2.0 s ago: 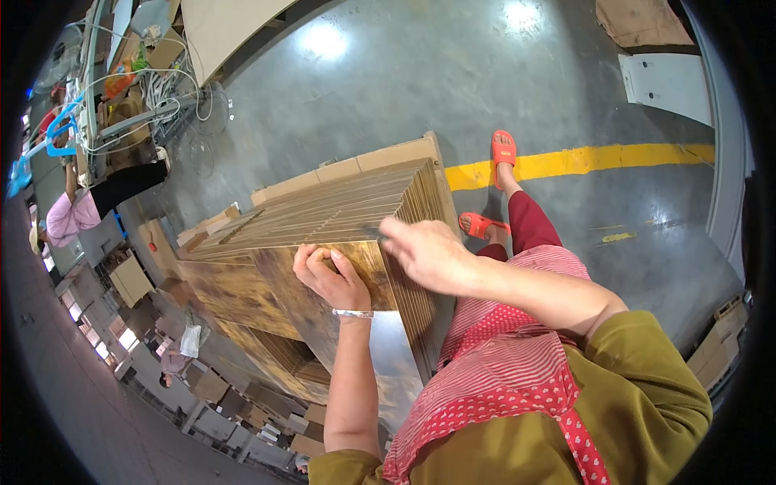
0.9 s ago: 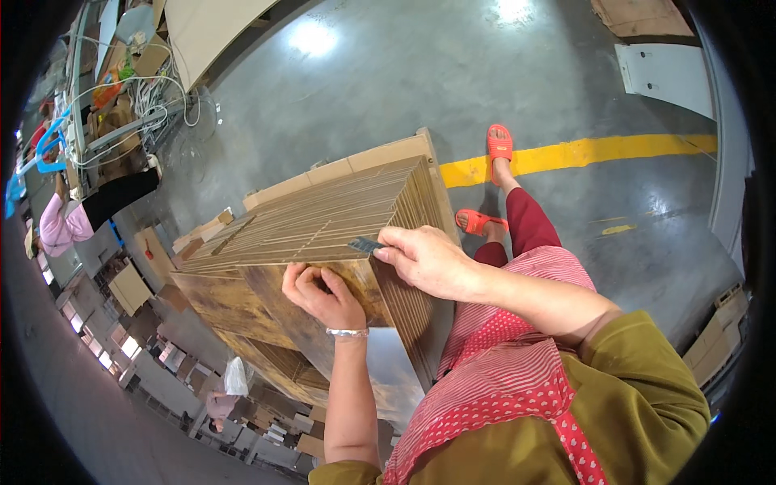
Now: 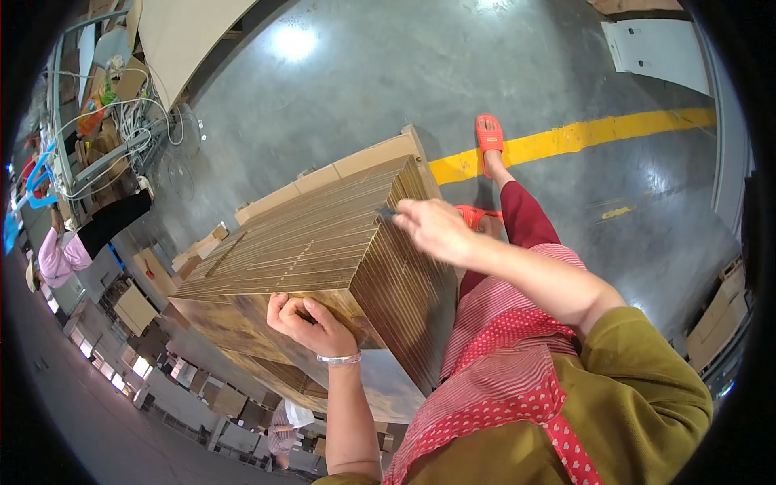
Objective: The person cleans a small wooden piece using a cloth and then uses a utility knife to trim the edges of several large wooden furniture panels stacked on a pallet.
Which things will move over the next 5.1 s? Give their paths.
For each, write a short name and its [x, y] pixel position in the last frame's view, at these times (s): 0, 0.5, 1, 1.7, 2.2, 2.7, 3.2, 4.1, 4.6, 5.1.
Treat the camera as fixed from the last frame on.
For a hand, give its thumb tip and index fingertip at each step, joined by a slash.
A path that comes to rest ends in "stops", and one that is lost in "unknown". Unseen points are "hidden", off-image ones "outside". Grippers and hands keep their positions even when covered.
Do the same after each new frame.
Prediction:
small utility knife blade: [387, 213] [384, 218] [360, 246] [359, 234] [353, 248] [342, 275] [395, 210] [386, 213] [426, 208] [352, 262]
left hand: [302, 297]/[300, 298] [313, 292]/[305, 296] [315, 292]/[305, 297] [314, 290]/[308, 293] [308, 291]/[303, 293] [309, 295]/[301, 294] [308, 292]/[301, 290] [307, 296]/[304, 297] [360, 280]/[348, 263] [316, 300]/[267, 276]
right hand: [396, 217]/[404, 219] [392, 224]/[400, 221] [376, 247]/[383, 242] [369, 242]/[377, 235] [368, 254]/[382, 256] [361, 280]/[374, 277] [399, 212]/[407, 212] [397, 217]/[402, 219] [435, 215]/[442, 222] [369, 267]/[382, 275]

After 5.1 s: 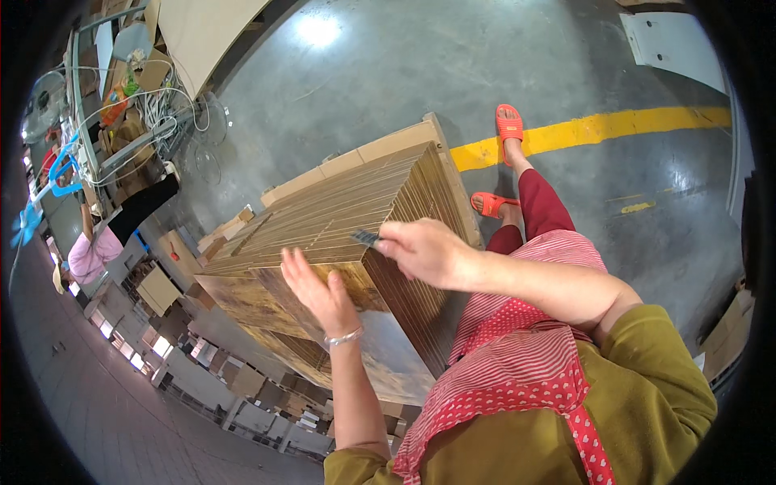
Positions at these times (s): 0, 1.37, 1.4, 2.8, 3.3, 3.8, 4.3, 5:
small utility knife blade: [366, 239] [385, 205] [376, 216] [383, 209] [373, 222] [450, 213] [510, 180] [507, 183]
left hand: [332, 273]/[289, 251] [333, 272]/[291, 252] [332, 273]/[291, 252] [328, 268]/[291, 248] [324, 268]/[292, 246] [371, 247]/[356, 231] [414, 278]/[417, 244] [384, 198]/[369, 195]
right hand: [382, 244]/[394, 252] [398, 214]/[402, 219] [392, 224]/[396, 227] [392, 219]/[399, 217] [386, 238]/[393, 237] [462, 221]/[468, 230] [518, 191]/[515, 208] [515, 193]/[515, 209]

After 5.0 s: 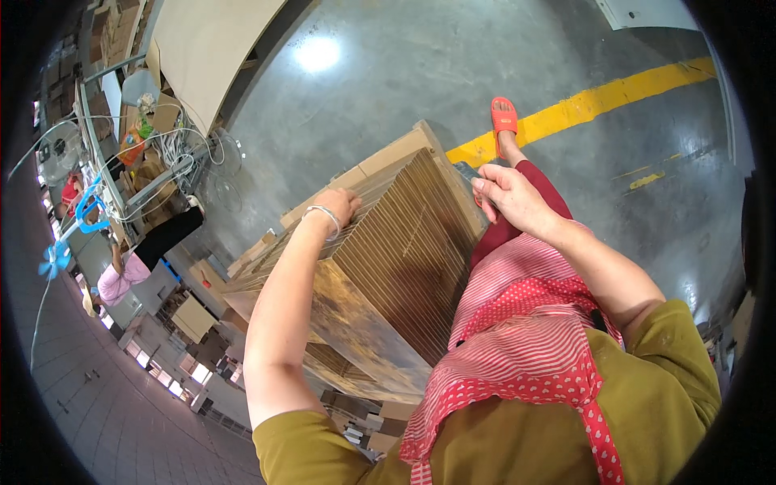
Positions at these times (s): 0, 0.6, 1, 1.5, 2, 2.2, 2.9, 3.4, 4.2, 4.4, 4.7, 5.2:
small utility knife blade: [467, 172] [467, 175] [465, 181] [381, 210] [373, 212] [368, 210] [365, 215] [388, 193] [399, 193] [382, 201] [379, 196] [371, 209]
left hand: [367, 206]/[356, 205] [374, 217]/[360, 210] [371, 201]/[364, 208] [282, 271]/[263, 248] [299, 271]/[294, 255] [299, 272]/[295, 257] [297, 273]/[294, 259] [301, 273]/[298, 261] [301, 262]/[297, 251] [305, 268]/[300, 257] stops
right hand: [475, 180]/[480, 196] [474, 182]/[479, 197] [473, 187]/[476, 202] [391, 215]/[401, 224] [382, 215]/[391, 217] [377, 220]/[391, 224] [377, 214]/[387, 217] [395, 197]/[405, 200] [403, 194]/[411, 192] [388, 205]/[397, 205] [388, 197]/[397, 198] [379, 215]/[387, 212]

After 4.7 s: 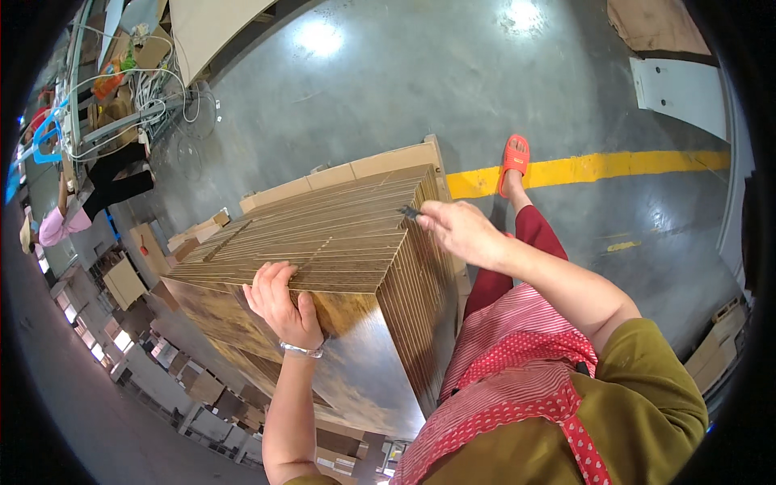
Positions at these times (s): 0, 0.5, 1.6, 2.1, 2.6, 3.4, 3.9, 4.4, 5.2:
small utility knife blade: [410, 212] [404, 228] [372, 273] [408, 254] [395, 250] [379, 253] [380, 261] [381, 256] [453, 228]
right hand: [424, 217]/[429, 219] [415, 237]/[422, 235] [391, 289]/[398, 290] [422, 261]/[431, 275] [404, 262]/[413, 271] [395, 267]/[405, 266] [396, 272]/[402, 273] [396, 268]/[404, 270] [461, 236]/[467, 242]

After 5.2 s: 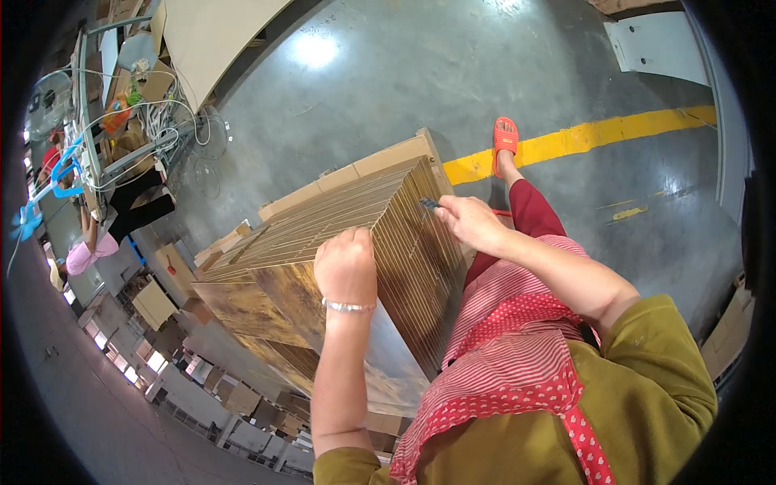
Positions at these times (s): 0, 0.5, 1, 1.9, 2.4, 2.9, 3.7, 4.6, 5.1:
small utility knife blade: [430, 205] [467, 173] [480, 132] [336, 188] [326, 196] [316, 202] [303, 229] stops
left hand: [368, 235]/[363, 234] [434, 258]/[425, 216] [387, 210]/[385, 208] [276, 260]/[289, 262] [296, 262]/[304, 264] [280, 271]/[291, 268] [273, 267]/[286, 262] [307, 242]/[311, 255] [288, 254]/[299, 259]
right hand: [438, 211]/[446, 216] [475, 182]/[484, 194] [492, 136]/[503, 150] [339, 189]/[347, 197] [327, 199]/[331, 207] [317, 207]/[325, 212] [303, 232]/[312, 230] [306, 230]/[316, 229] [309, 230]/[318, 230]

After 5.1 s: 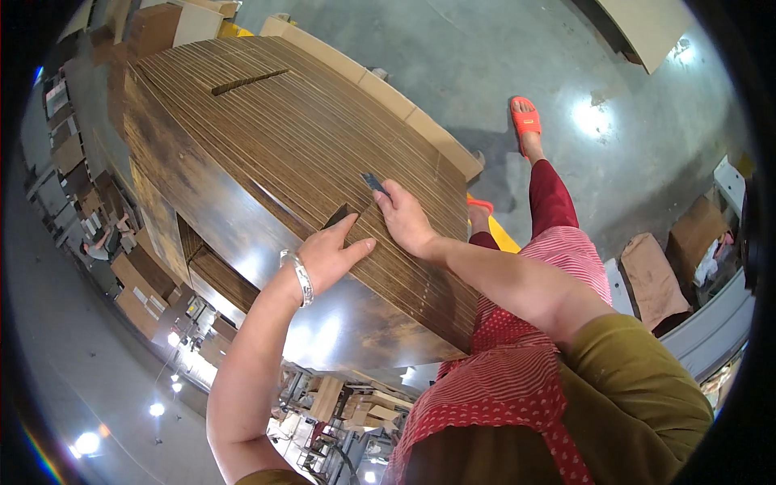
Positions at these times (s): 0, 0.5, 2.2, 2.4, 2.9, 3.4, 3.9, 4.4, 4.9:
small utility knife blade: [373, 184] [370, 185] [369, 198] [371, 194] [375, 194] [375, 198] [378, 197] [373, 197] [360, 226]
left hand: [370, 242]/[345, 216] [371, 249]/[354, 213] [342, 276]/[320, 251] [341, 273]/[325, 257] [341, 271]/[328, 255] [340, 273]/[330, 256] [328, 282]/[304, 264] [339, 277]/[310, 264] [339, 282]/[314, 270]
right hand: [378, 191]/[381, 195] [377, 193]/[380, 196] [380, 200]/[389, 199] [380, 201]/[392, 200] [386, 200]/[394, 200] [385, 204]/[393, 205] [388, 203]/[397, 202] [383, 200]/[391, 199] [374, 227]/[383, 227]

